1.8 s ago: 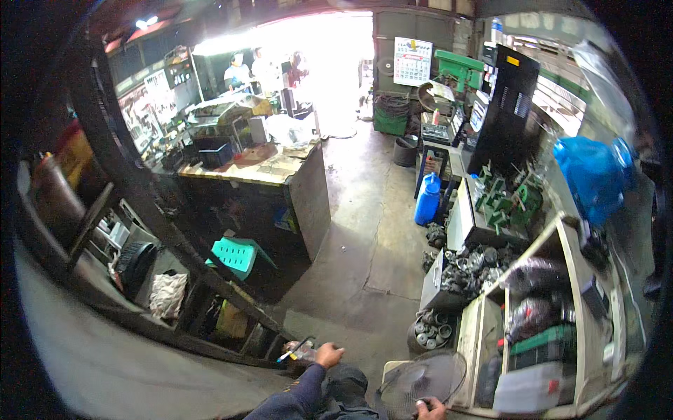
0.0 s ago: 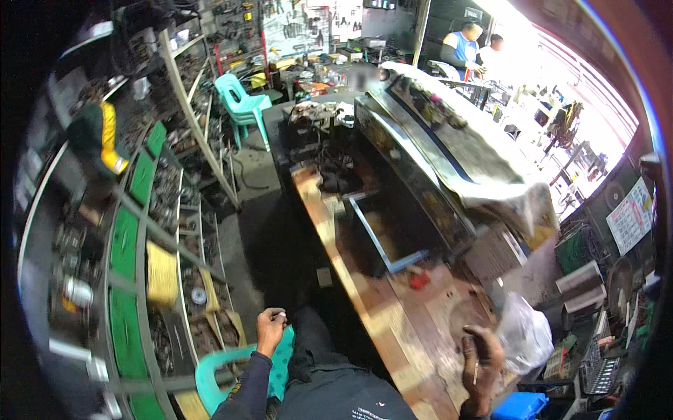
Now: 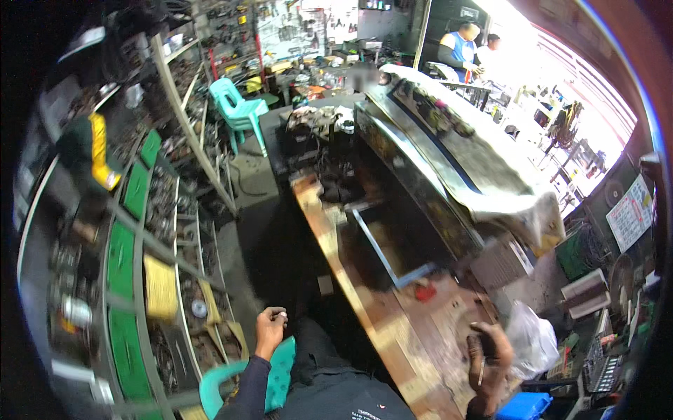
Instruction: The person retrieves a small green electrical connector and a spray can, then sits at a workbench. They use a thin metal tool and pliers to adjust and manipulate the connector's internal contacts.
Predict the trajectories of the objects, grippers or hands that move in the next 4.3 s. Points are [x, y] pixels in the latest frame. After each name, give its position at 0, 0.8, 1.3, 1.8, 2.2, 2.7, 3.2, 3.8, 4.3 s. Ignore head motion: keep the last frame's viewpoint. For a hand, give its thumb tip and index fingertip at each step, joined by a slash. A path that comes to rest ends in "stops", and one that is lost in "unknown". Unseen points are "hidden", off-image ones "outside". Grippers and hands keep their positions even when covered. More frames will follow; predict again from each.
printed tarpaulin cover: [465, 145] [438, 120] [483, 94] [461, 122] [417, 106] [330, 54] hidden hidden hidden
thin metal pick tool: [482, 371] [479, 243] hidden hidden hidden hidden hidden hidden hidden
left hand: [280, 314]/[281, 313] [379, 84]/[374, 74] [403, 40]/[412, 41] [382, 57]/[389, 60] [347, 71]/[360, 70] [252, 88]/[255, 90] [261, 96]/[262, 100] [293, 83]/[295, 84] [335, 83]/[336, 84]
right hand: [467, 338]/[469, 326] [493, 233]/[498, 218] [608, 185]/[620, 193] [573, 294]/[582, 292] [493, 255]/[507, 249] [243, 110]/[244, 116] [255, 104]/[257, 107] [293, 80]/[295, 83] [342, 68]/[342, 71]

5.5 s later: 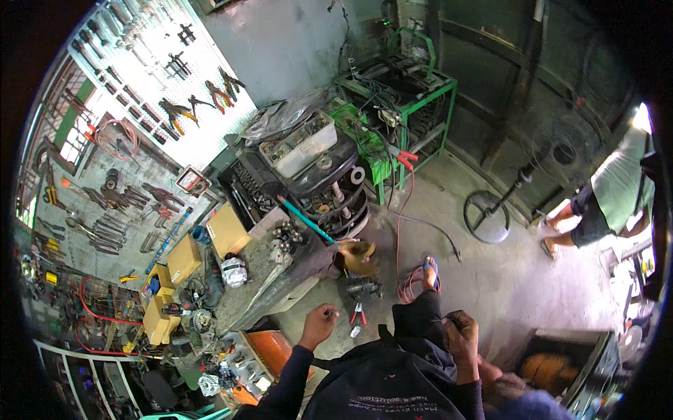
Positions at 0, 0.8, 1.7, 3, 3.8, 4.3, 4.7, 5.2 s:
small green electrical connector: hidden hidden hidden outside outside outside [345, 5] [356, 10]
thin metal pick tool: hidden hidden hidden hidden hidden outside [359, 1] [372, 6]
left hand: [339, 313]/[337, 309] [368, 169]/[364, 169] outside outside outside outside [351, 3]/outside [364, 9]/[350, 3]
right hand: [444, 321]/[445, 322] [454, 124]/[452, 124] [368, 5]/[367, 3] outside outside outside [344, 7]/[339, 7] [357, 11]/[352, 12]

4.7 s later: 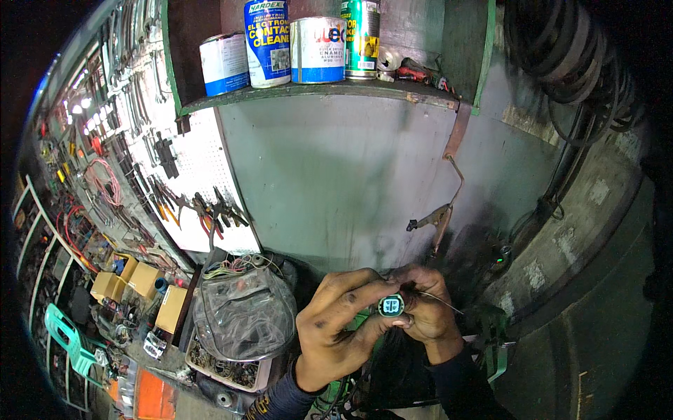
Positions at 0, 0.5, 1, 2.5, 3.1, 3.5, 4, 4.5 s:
small green electrical connector: [391, 306] [398, 335] [399, 344] hidden hidden hidden outside outside
thin metal pick tool: [442, 301] [452, 331] [450, 347] hidden hidden hidden outside outside
left hand: [402, 319]/[391, 284] [414, 349]/[399, 316] [417, 362]/[394, 329] [354, 411]/[358, 402] [338, 416]/[326, 402] outside outside outside
right hand: [395, 296]/[389, 281] [407, 328]/[399, 314] [412, 344]/[392, 336] [378, 389]/[376, 387] [348, 413]/[344, 411] outside outside outside

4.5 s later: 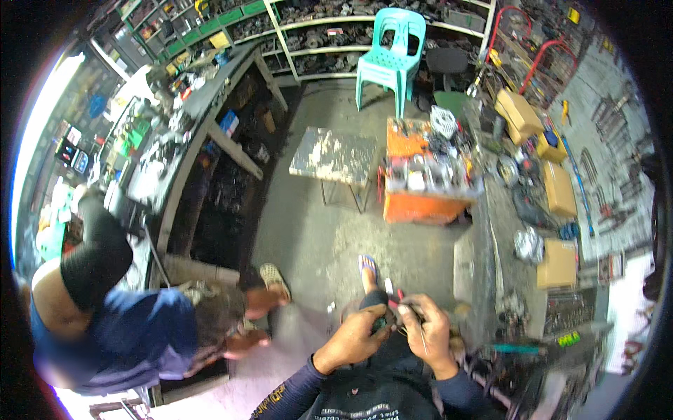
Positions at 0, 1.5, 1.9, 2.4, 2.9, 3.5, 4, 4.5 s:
small green electrical connector: [379, 325] [224, 97] [275, 42] [351, 45] hidden hidden [434, 76] [395, 46]
thin metal pick tool: [423, 336] [249, 99] hidden hidden hidden hidden hidden [385, 50]
left hand: [391, 328]/[389, 318] [226, 95]/[227, 96] [280, 41]/[282, 44] [346, 44]/[353, 47] [369, 56]/[369, 57] [394, 68]/[395, 68] [426, 75]/[430, 78] [391, 45]/[395, 47]
right hand: [404, 308]/[404, 304] [234, 102]/[234, 105] [327, 96]/[332, 100] [328, 108]/[331, 109] [322, 94]/[323, 97] [349, 87]/[349, 87] [345, 70]/[345, 72] [382, 49]/[385, 51]

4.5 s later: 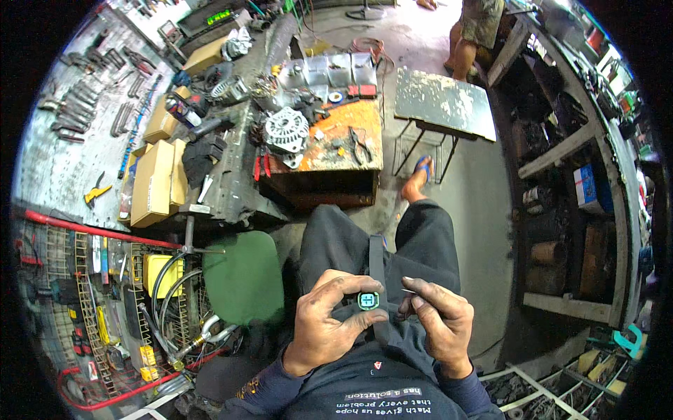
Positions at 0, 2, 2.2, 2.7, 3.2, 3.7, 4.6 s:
small green electrical connector: [368, 300] [377, 310] [380, 305] [379, 306] [378, 302] [385, 316] [380, 308]
thin metal pick tool: [405, 293] [394, 311] [394, 308] hidden hidden hidden [389, 319]
left hand: [385, 316]/[373, 285] [375, 330]/[381, 294] [377, 319]/[383, 292] [370, 319]/[383, 289] [380, 317]/[379, 288] [391, 334]/[386, 304] [387, 320]/[380, 289]
right hand: [416, 301]/[407, 280] [398, 327]/[404, 307] [397, 322]/[402, 301] [397, 326]/[403, 302] [390, 330]/[396, 307] [394, 335]/[398, 320] [395, 336]/[392, 309]

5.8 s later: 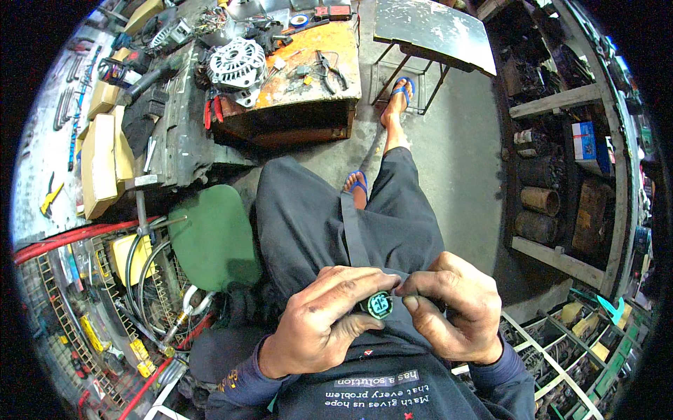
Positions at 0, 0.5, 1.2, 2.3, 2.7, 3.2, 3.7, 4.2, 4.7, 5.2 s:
small green electrical connector: [380, 304] [379, 313] [372, 317] [368, 313] [361, 311] [367, 314] [366, 306] [364, 309] [367, 306] [364, 292]
thin metal pick tool: [397, 293] [391, 302] [386, 299] [382, 304] [382, 312] hidden hidden hidden hidden hidden
left hand: [386, 323]/[387, 282] [372, 328]/[380, 292] [362, 328]/[377, 301] [354, 322]/[372, 317] [359, 323]/[361, 295] [372, 330]/[367, 297] [376, 322]/[364, 288] [367, 330]/[371, 288] [371, 324]/[374, 287] [366, 302]/[368, 280]
right hand: [414, 299]/[409, 290] [407, 310]/[399, 294] [397, 307]/[390, 300] [386, 305]/[379, 307] [393, 325]/[392, 309] [381, 339]/[386, 319] [372, 329]/[381, 315] [387, 326]/[391, 303] [386, 326]/[387, 300] [376, 316]/[376, 290]

